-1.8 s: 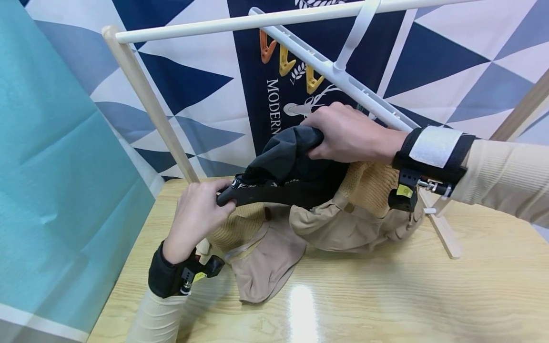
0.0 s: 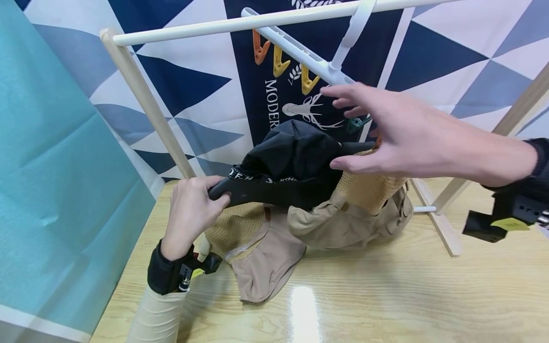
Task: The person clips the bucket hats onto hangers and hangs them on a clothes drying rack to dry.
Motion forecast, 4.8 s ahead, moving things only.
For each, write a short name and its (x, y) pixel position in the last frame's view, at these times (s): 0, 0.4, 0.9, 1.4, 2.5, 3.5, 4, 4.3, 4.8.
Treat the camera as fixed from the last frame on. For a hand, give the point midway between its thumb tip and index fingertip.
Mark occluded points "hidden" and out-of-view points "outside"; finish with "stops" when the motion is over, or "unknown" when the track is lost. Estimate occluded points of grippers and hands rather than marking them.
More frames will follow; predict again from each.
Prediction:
black fabric hat with lettered band: hidden (288, 169) (287, 170) (287, 169) (288, 167) (289, 169) (288, 168) (286, 170) (277, 163)

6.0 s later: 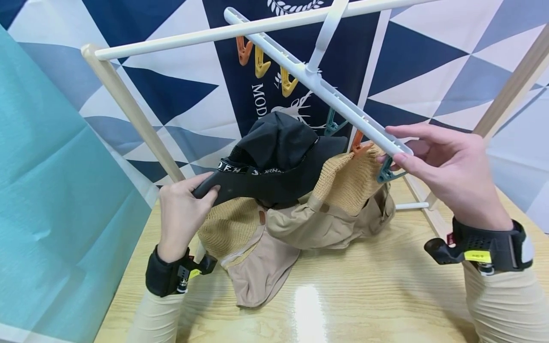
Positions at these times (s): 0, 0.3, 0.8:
pale blue hanger with colored clips: hidden (303, 80) (292, 81)

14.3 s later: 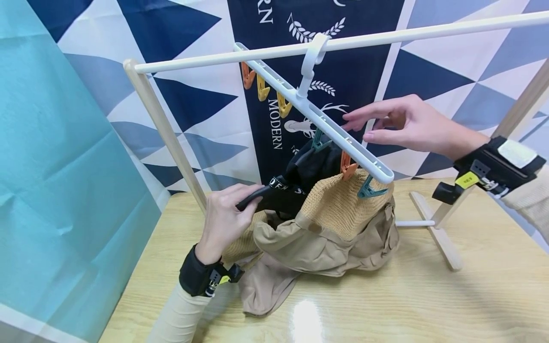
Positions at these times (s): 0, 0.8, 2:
right hand: (363, 127) (369, 131) (373, 160)

